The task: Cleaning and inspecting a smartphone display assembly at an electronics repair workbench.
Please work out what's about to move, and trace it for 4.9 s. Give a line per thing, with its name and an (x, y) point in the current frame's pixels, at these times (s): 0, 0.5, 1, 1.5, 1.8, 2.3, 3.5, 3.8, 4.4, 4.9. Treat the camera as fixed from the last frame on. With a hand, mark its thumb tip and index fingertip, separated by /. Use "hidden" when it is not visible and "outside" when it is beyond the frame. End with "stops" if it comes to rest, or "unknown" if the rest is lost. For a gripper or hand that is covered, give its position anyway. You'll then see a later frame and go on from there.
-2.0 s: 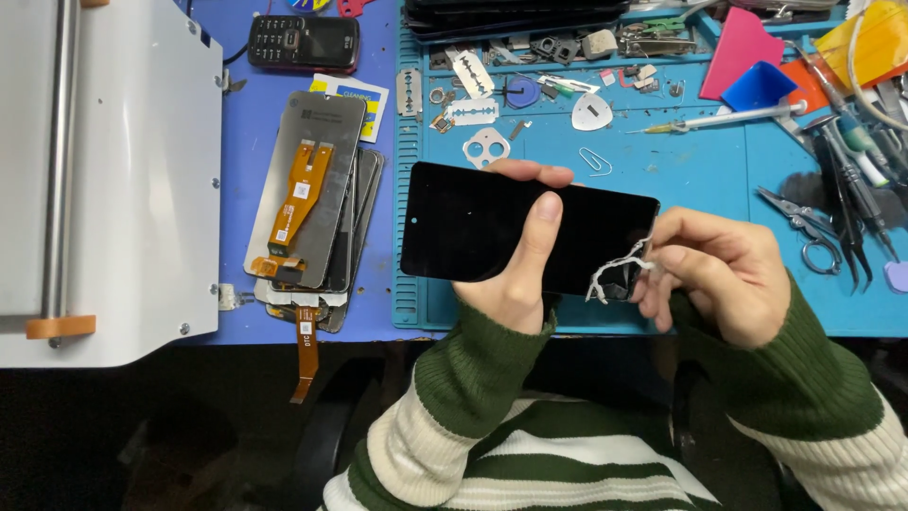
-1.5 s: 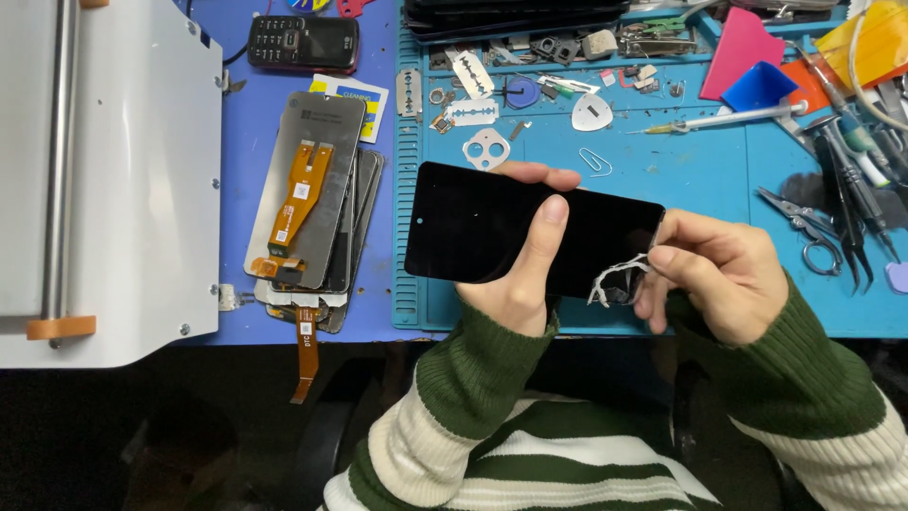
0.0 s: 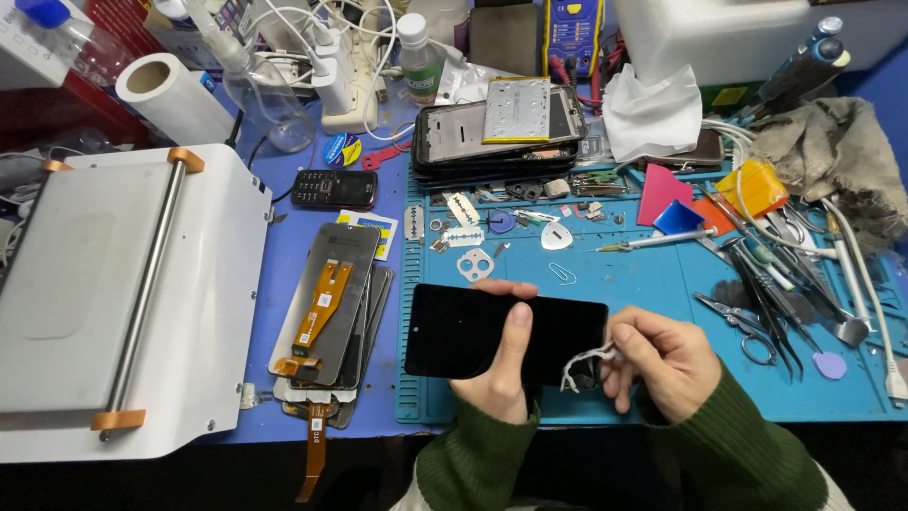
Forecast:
white wad of peeled adhesive: (589, 361) (591, 355) (581, 369) (599, 363) (604, 368) (590, 375) (600, 373) (592, 382) stops
left hand: (521, 304)/(516, 294) (507, 308)/(496, 296) (510, 320)/(499, 308) (514, 317)/(504, 304) (518, 323)/(514, 308) (516, 318)/(512, 303) (521, 316)/(514, 301) (521, 317)/(512, 301) (519, 319)/(512, 303) (510, 315)/(504, 302)
right hand: (617, 325)/(607, 355) (634, 331)/(604, 353) (590, 349)/(600, 370) (578, 361)/(561, 328) (582, 369)/(568, 339) (591, 364)/(591, 373) (588, 370)/(585, 365) (611, 363)/(613, 396) (605, 364)/(609, 391) (609, 352)/(601, 386)

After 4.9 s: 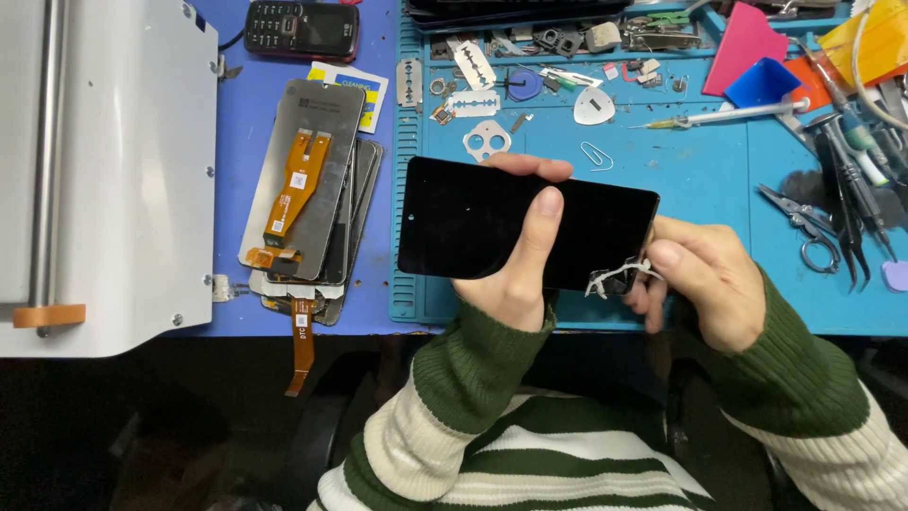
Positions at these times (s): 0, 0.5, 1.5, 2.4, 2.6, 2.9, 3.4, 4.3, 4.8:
left hand: (549, 189)/(541, 172) (544, 191)/(539, 175) (539, 194)/(526, 176) (531, 197)/(514, 179) (535, 200)/(517, 181) (531, 194)/(509, 174) (552, 200)/(525, 176) (547, 194)/(530, 173) (553, 195)/(536, 174)
right hand: (654, 244)/(631, 282) (659, 254)/(629, 288) (642, 247)/(625, 287) (631, 271)/(621, 282) (625, 249)/(592, 234) (641, 275)/(625, 279) (616, 268)/(597, 249) (597, 285)/(620, 290) (606, 277)/(619, 289)

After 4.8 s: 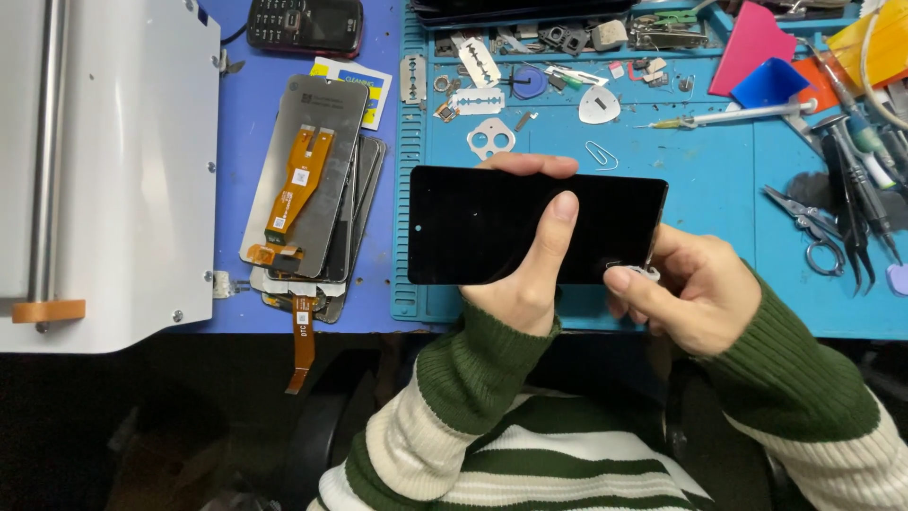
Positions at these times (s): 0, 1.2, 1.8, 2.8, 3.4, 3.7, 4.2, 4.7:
white wad of peeled adhesive: (643, 273) (625, 274) (646, 272) (639, 276) (642, 269) (641, 284) (659, 263) (647, 253)
left hand: (562, 193)/(544, 172) (561, 195)/(539, 169) (559, 192)/(539, 172) (557, 192)/(538, 168) (556, 191)/(535, 165) stops
right hand: (612, 276)/(624, 289) (633, 259)/(624, 285) (601, 274)/(631, 291) (598, 288)/(617, 287) (618, 278)/(641, 306) (653, 277)/(618, 307) (639, 262)/(630, 302) (626, 262)/(638, 276)

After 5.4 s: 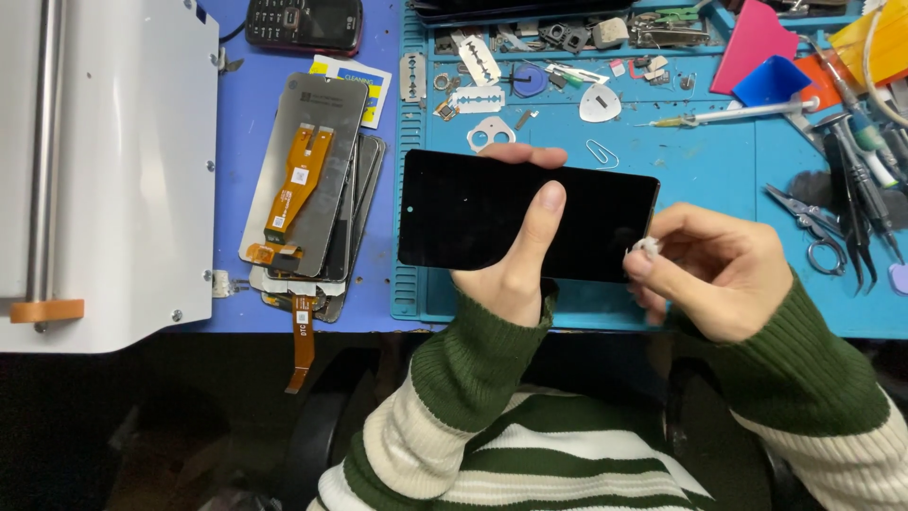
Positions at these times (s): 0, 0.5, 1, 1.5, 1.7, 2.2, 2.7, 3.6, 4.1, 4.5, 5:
black smartphone display: (526, 219) (519, 215) (523, 220) (527, 225) (528, 226) (529, 226) (531, 230) (538, 232) (541, 233) (537, 231) (535, 229)
white wad of peeled adhesive: (647, 247) (681, 221) (659, 233) (715, 224) (735, 198) (675, 203) (737, 173) (710, 199) (680, 221) (706, 202) (704, 202)
left hand: (550, 185)/(532, 159) (530, 182)/(508, 150) (536, 186)/(510, 154) (529, 185)/(511, 157) (531, 186)/(512, 162) (544, 189)/(520, 159) (540, 193)/(522, 164) (543, 193)/(529, 166) (549, 194)/(535, 164) (544, 194)/(529, 167) (543, 193)/(527, 168)
right hand: (627, 261)/(643, 263) (668, 238)/(652, 226) (646, 255)/(650, 242) (720, 234)/(647, 260) (734, 203)/(660, 248) (667, 222)/(666, 215) (742, 178)/(666, 227) (715, 203)/(666, 236) (692, 232)/(673, 234) (703, 214)/(672, 240) (697, 219)/(673, 243)

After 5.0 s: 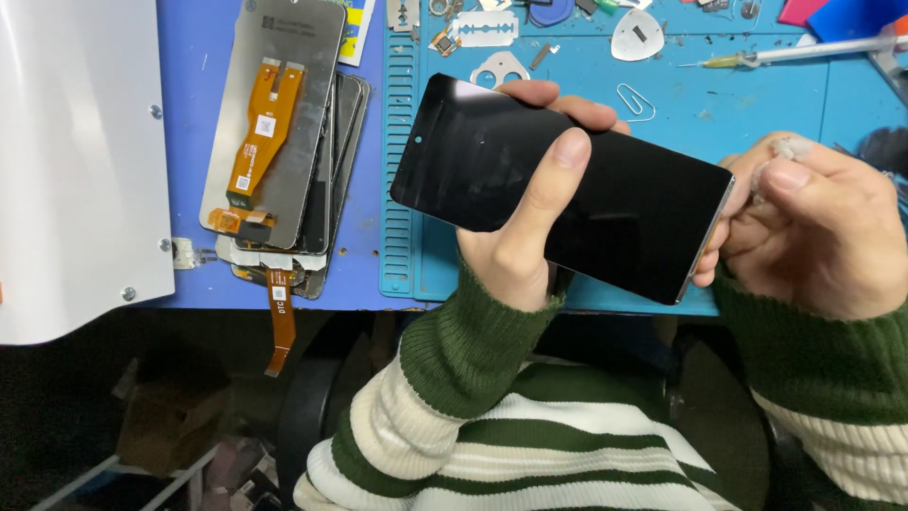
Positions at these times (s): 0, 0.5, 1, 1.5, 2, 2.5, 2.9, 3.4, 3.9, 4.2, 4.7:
black smartphone display: (562, 190) (561, 187) (563, 191) (559, 188) (561, 189) (563, 191) (560, 179) (560, 171) stops
white wad of peeled adhesive: (783, 155) (727, 186) (808, 157) (721, 183) (723, 180) (779, 160) (752, 170) (751, 180) stops
left hand: (578, 142)/(556, 104) (583, 143)/(559, 99) (576, 140)/(556, 102) (580, 141)/(556, 99) (582, 143)/(559, 103) (577, 140)/(554, 104) (571, 132)/(551, 96) stops
right hand: (769, 177)/(731, 207) (717, 203)/(717, 201) (805, 167)/(717, 210) (707, 201)/(714, 208) (721, 191)/(719, 209) (777, 180)/(709, 211) (749, 194)/(733, 203) (748, 202)/(735, 205) (738, 203)/(729, 222) (737, 201)/(723, 212) (742, 197)/(724, 228)

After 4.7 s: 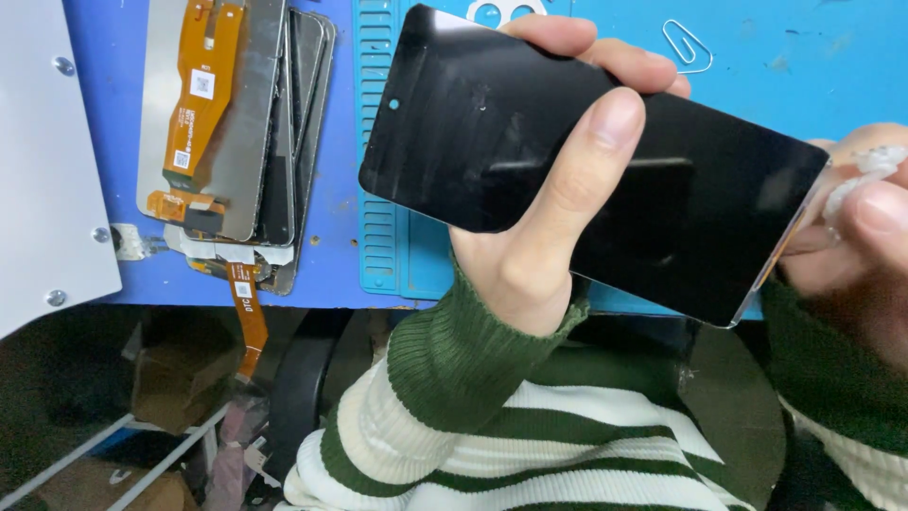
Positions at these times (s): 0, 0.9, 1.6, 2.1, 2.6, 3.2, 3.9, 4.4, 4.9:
black smartphone display: (594, 166) (588, 169) (608, 176) (679, 199) (769, 153) (827, 172) outside (677, 184) (713, 170)
white wad of peeled adhesive: (865, 170) (796, 189) outside (817, 196) (901, 152) (863, 227) (818, 315) (893, 309) (891, 316)
left hand: (617, 109)/(593, 44) (624, 105)/(594, 45) (635, 104)/(602, 42) (630, 75)/outside (741, 158)/outside (714, 302)/(667, 123) outside (680, 187)/outside (705, 183)/outside
right hand: (844, 186)/(806, 223) (773, 215)/(787, 212) (902, 157)/(810, 197) (821, 208)/(809, 210) (880, 174)/(881, 161) unknown

